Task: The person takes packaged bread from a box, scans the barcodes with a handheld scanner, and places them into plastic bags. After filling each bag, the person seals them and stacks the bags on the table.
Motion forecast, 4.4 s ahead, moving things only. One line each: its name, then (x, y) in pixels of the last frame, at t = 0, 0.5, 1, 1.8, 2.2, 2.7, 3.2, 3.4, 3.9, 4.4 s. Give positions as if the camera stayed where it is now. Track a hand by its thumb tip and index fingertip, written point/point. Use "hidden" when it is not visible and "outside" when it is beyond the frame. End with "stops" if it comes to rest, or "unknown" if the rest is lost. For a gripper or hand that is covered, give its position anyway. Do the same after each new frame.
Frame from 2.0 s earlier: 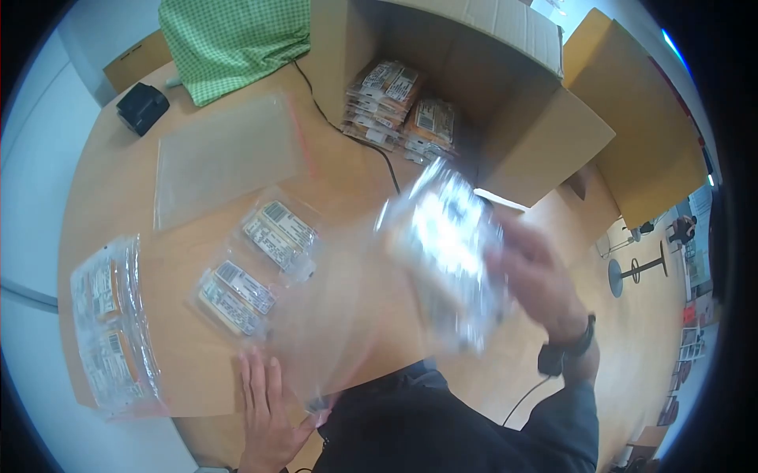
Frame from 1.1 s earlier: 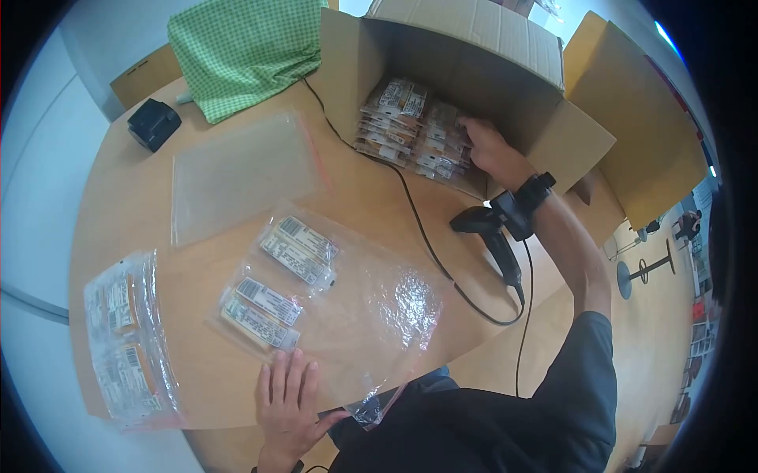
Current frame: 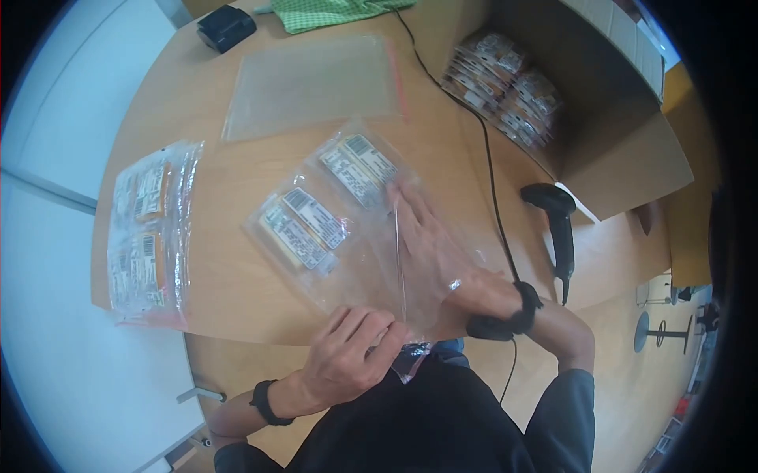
wrapped bread slice: (360, 169) (343, 170) (349, 184) (326, 225) (320, 214) (321, 244) (379, 226) (422, 274) (420, 233) (371, 217)
wrapped bread slice: (302, 228) (302, 228) (302, 228) (302, 228) (292, 232) (308, 236) (360, 231) (400, 277) (384, 237) (348, 215)
clear plastic bag with red strip: (367, 242) (365, 236) (367, 233) (366, 229) (355, 241) (364, 239) (324, 228) (308, 222) (296, 205) (296, 205)
left hand: (393, 335)/(397, 327) (395, 335)/(387, 307) (339, 299)/(302, 252) (330, 294)/(298, 257) (304, 289)/(259, 251) (300, 269)/(286, 254) (249, 252)/(242, 258) (244, 250)/(235, 257) (349, 304)/(288, 230) (339, 220)/(370, 204)
right hand: (390, 249)/(392, 198) (362, 205)/(370, 163) (354, 183)/(364, 138) (327, 231)/(339, 193) (317, 230)/(321, 203) (321, 283)/(314, 253) (373, 247)/(364, 221) (421, 282)/(412, 250) (406, 273)/(404, 234) (384, 228)/(383, 186)

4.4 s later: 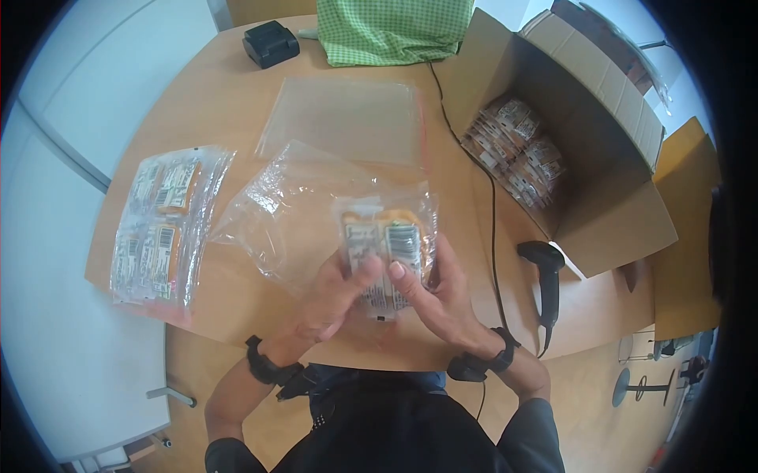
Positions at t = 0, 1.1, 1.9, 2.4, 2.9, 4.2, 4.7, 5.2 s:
wrapped bread slice: (391, 251) (388, 236) (383, 244) (355, 212) (372, 233) (363, 306) (353, 286) (403, 247)
wrapped bread slice: (367, 246) (387, 231) (413, 255) (467, 213) (407, 246) (407, 254) (366, 262) (413, 224)
left hand: (365, 249)/(388, 240) (380, 224)/(388, 217) (358, 219)/(397, 225) (316, 195)/(350, 186) (377, 218)/(363, 181) (370, 212)/(387, 227) (307, 205)/(351, 222) (379, 241)/(383, 212)
right hand: (402, 262)/(404, 226) (414, 248)/(438, 204) (422, 260)/(412, 233) (480, 224)/(505, 187) (424, 256)/(428, 216) (420, 248)/(419, 225) (376, 302)/(382, 251) (412, 271)/(448, 208)

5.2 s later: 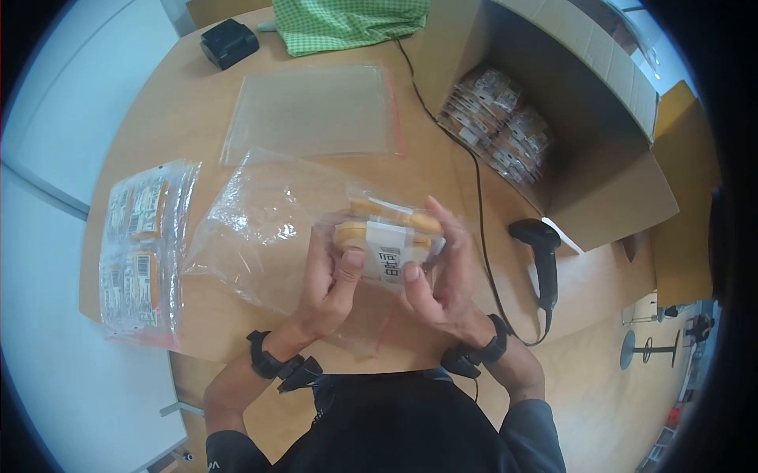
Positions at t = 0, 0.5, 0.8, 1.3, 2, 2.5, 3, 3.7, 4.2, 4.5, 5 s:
wrapped bread slice: (379, 251) (388, 237) (392, 238) (378, 246) (477, 250) (482, 257) (463, 245) (442, 262) (451, 265) (492, 265) (396, 248)
wrapped bread slice: (391, 220) (391, 217) (395, 226) (383, 241) (480, 250) (485, 255) (465, 246) (469, 259) (462, 250) (414, 212) (359, 205)
left hand: (350, 250)/(355, 213) (380, 251)/(375, 226) (370, 248)/(369, 224) (349, 227)/(354, 213) (425, 354)/(417, 297) (472, 264)/(465, 241) (428, 243)/(445, 245) (421, 257)/(438, 254) (433, 246)/(446, 234) (386, 206)/(410, 195) (376, 250)/(377, 215)
right hand: (392, 275)/(425, 202) (377, 257)/(393, 211) (379, 264)/(392, 217) (384, 248)/(387, 222) (501, 251)/(487, 226) (507, 268)/(496, 247) (490, 252)/(479, 236) (460, 298)/(457, 291) (479, 304)/(461, 281) (534, 255)/(522, 239) (476, 251)/(489, 224)

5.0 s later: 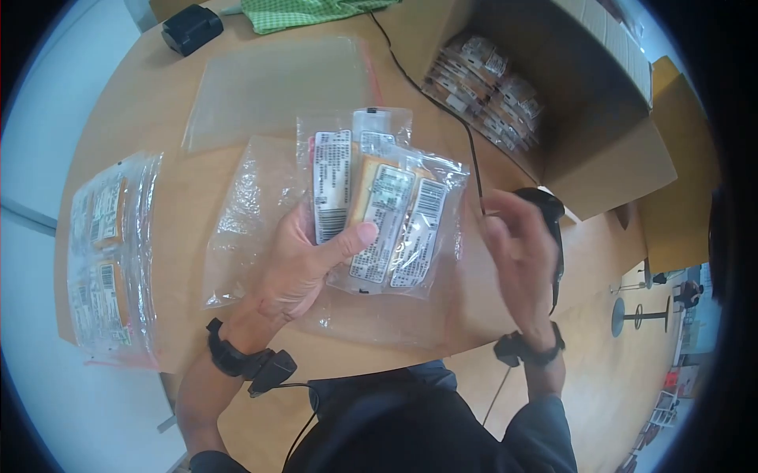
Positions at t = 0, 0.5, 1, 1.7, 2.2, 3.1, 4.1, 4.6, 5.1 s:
black handheld barcode scanner: (547, 215) (540, 232) (515, 255) (534, 208) stops
wrapped bread slice: (397, 225) (421, 224) (420, 232) (422, 234) (419, 220) (423, 225) (415, 199) (468, 50) (471, 50)
wrapped bread slice: (348, 177) (374, 170) (392, 184) (382, 183) (377, 173) (357, 181) (412, 185) (464, 59) (463, 60)
clear plastic bag with red strip: (320, 254) (320, 254) (320, 254) (320, 254) (320, 254) (320, 254) (320, 254) (300, 241) (283, 92)
left hand: (374, 229)/(369, 188) (421, 230)/(406, 182) (426, 248)/(411, 191) (432, 249)/(411, 191) (418, 231)/(391, 193) (425, 232)/(402, 187) (422, 243)/(410, 201) (218, 246)/(176, 201) (177, 77)/(173, 72)
right hand: (485, 223)/(496, 192) (532, 255)/(554, 200) (501, 292)/(537, 210) (530, 237)/(557, 165) (532, 233)/(544, 180) (522, 230)/(559, 177) (466, 209)/(448, 194) (492, 45)/(497, 48) (495, 307)/(503, 266)

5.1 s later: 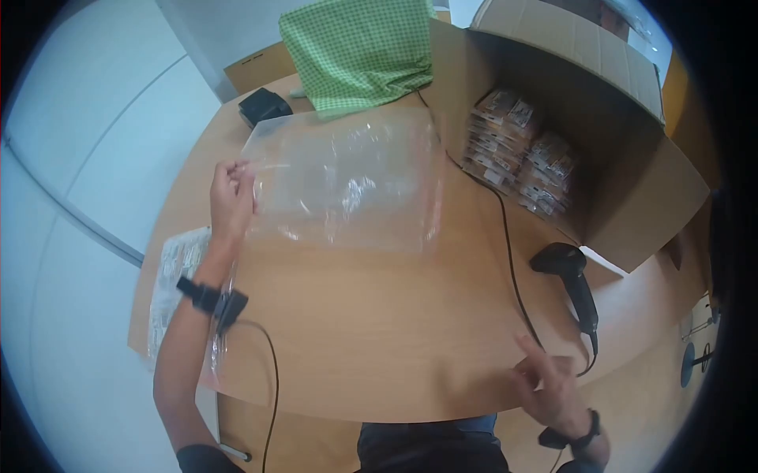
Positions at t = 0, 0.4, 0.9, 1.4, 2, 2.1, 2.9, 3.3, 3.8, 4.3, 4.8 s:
clear plastic bag with red strip: (180, 296) (180, 296) (180, 296) (182, 320) (368, 343) (364, 340) (377, 340) (373, 329) (410, 327) (399, 318) (411, 331)
pair of wrapped bread slices: hidden hidden hidden (197, 347) (447, 322) (447, 324) (557, 291) (562, 145) (552, 161) stops
pair of wrapped bread slices: hidden hidden hidden (184, 276) (346, 315) (347, 325) (347, 325) (347, 325) (347, 325) (367, 324) (382, 365)
left hand: (252, 171)/(249, 165) (289, 152)/(275, 133) (289, 189)/(279, 175) (191, 336)/(178, 339) (377, 382)/(366, 311) (364, 389)/(350, 314) (371, 408)/(344, 338) (353, 406)/(320, 347) (402, 406)/(366, 340) (373, 406)/(327, 335) (364, 402)/(318, 334)
right hand: (516, 371)/(519, 332) (510, 367)/(512, 345) (508, 362)/(507, 343) (506, 365)/(504, 345) (455, 315)/(450, 272) (456, 320)/(452, 269) (572, 262)/(559, 259) (588, 173)/(570, 139) (513, 313)/(498, 306) (402, 284)/(402, 269) (394, 362)/(397, 328)

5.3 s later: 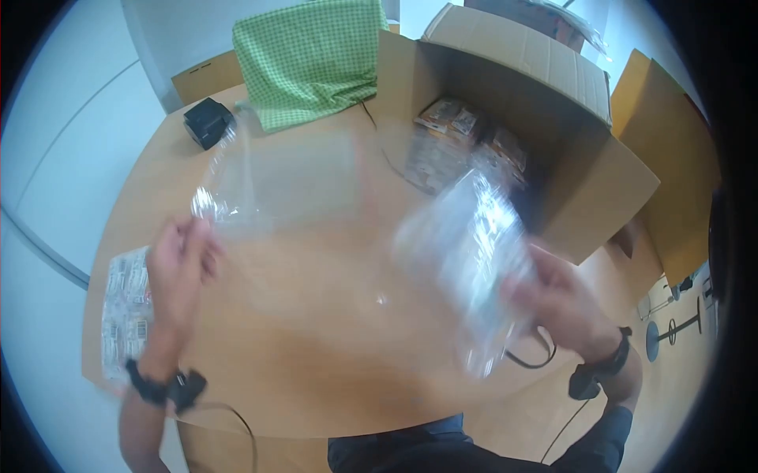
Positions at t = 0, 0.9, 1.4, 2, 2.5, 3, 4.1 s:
clear plastic bag with red strip: (290, 219) (284, 188) stops
pair of wrapped bread slices: (474, 266) (450, 119) stops
clear plastic bag with red strip: (128, 313) (128, 313) (152, 343) (329, 337) (320, 341) (338, 334) (347, 328)
pair of wrapped bread slices: hidden hidden (157, 382) (388, 341) (485, 235) (498, 135) (471, 172)
left hand: (206, 222)/(210, 224) (215, 232)/(202, 216) (171, 331)/(155, 342) (335, 408)/(302, 333) (335, 409)/(300, 336) (332, 413)/(302, 338) (319, 415)/(276, 336)
right hand: (507, 276)/(485, 263) (453, 398)/(425, 379) (424, 422)/(398, 412) (396, 326)/(381, 297) (500, 218)/(496, 235) (515, 110)/(509, 123) (451, 303)/(438, 292)

